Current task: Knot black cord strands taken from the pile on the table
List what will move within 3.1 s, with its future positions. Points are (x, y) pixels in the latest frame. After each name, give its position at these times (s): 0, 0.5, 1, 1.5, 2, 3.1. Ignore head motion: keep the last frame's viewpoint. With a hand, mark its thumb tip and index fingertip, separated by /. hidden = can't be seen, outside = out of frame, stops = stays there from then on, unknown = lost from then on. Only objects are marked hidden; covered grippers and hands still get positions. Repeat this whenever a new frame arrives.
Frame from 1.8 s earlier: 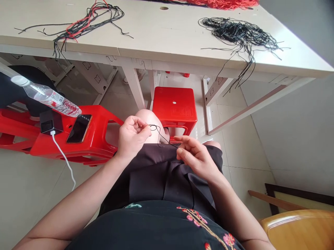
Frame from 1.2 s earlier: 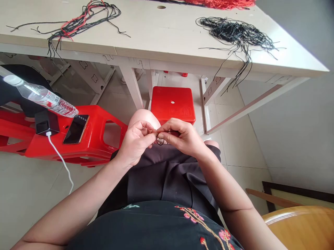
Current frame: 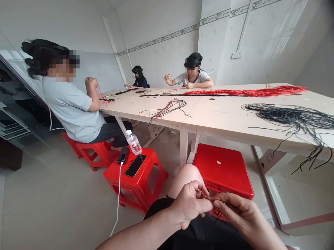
black cord strand: (214, 206) (214, 210) (214, 216) (210, 187) (218, 196) (211, 214)
left hand: (214, 208)/(207, 195) (221, 209)/(207, 197) (218, 224)/(209, 204) (209, 188)/(198, 178) (216, 203)/(205, 190) (207, 218)/(203, 203)
right hand: (213, 202)/(211, 209) (212, 202)/(212, 209) (212, 207)/(213, 217) (216, 205)/(212, 184) (226, 189)/(227, 198) (213, 211)/(208, 213)

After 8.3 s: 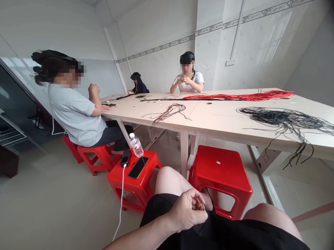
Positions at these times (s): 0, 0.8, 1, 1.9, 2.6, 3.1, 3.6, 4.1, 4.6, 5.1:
black cord strand: (204, 207) (214, 200) (216, 199) (217, 201) (214, 203) (215, 213) (218, 214) (216, 212) (218, 214) (214, 209)
left hand: (206, 216)/(203, 203) (214, 192)/(208, 185) (213, 194)/(209, 190) (214, 199)/(214, 198) (209, 211)/(211, 209) (212, 221)/(213, 214) (216, 229)/(213, 210) (217, 229)/(213, 221) (223, 238)/(215, 229) (211, 212)/(210, 208)

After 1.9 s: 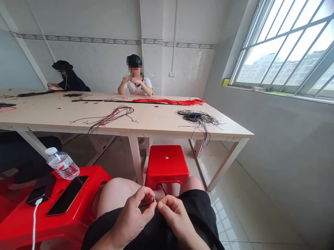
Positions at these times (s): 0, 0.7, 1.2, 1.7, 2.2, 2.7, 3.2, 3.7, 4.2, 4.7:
black cord strand: (156, 203) (154, 206) (156, 215) (160, 215) (158, 214) (160, 214) (155, 212) (151, 204) (161, 202) (164, 202)
left hand: (154, 202)/(154, 201) (151, 216)/(151, 214) (153, 225)/(153, 219) (158, 232)/(156, 213) (159, 230)/(156, 225) (164, 236)/(158, 231) (153, 216)/(152, 213) (155, 206)/(152, 208) (162, 201)/(160, 200) (164, 199)/(163, 201)
right hand: (157, 202)/(160, 211) (161, 205)/(155, 202) (155, 213)/(158, 226) (159, 216)/(155, 216) (157, 213)/(153, 212) (158, 215)/(156, 212) (156, 214)/(155, 212) (154, 207)/(154, 212) (164, 204)/(163, 206) (166, 206)/(164, 205)

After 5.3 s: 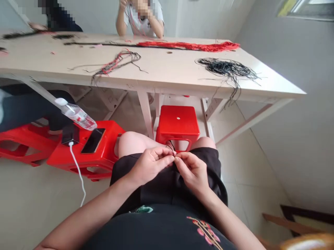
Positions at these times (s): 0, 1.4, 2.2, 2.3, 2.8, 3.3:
black cord strand: (174, 156) (179, 157) (182, 161) stops
right hand: (180, 164)/(177, 166) (184, 163)/(181, 152) (184, 158)/(181, 160) (186, 158)/(181, 159) (186, 161)/(183, 160) (184, 159)/(183, 167)

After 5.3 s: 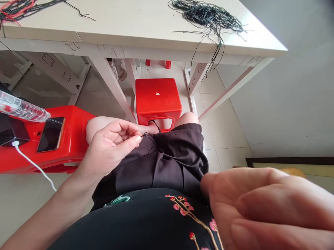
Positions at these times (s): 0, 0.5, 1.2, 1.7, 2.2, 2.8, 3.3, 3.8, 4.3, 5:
black cord strand: (148, 141) (145, 139) (143, 137) (141, 139) (143, 141) (143, 141) (142, 140) (145, 142) (151, 142) (147, 139)
left hand: (142, 138)/(138, 134) (143, 138)/(138, 135) (140, 138)/(137, 133) (144, 144)/(146, 131) (141, 144)/(149, 128) (138, 141)/(148, 133) (140, 145)/(140, 134) (143, 146)/(145, 143) (147, 145)/(144, 140) (143, 141)/(143, 131)

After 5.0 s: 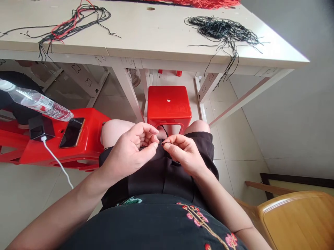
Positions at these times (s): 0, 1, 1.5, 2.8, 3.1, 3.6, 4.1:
black cord strand: (161, 143) (159, 143) (154, 145) (157, 132) (163, 137) (157, 148) (168, 138)
left hand: (157, 145)/(157, 135) (156, 145)/(163, 134) (153, 147)/(157, 137) (151, 143)/(149, 132) (154, 142)/(152, 133) (156, 135)/(150, 127) (165, 141)/(161, 133)
right hand: (164, 145)/(166, 147) (161, 142)/(164, 151) (154, 146)/(161, 156) (155, 151)/(156, 134) (152, 146)/(152, 148) (159, 150)/(159, 160) (166, 138)/(167, 142)

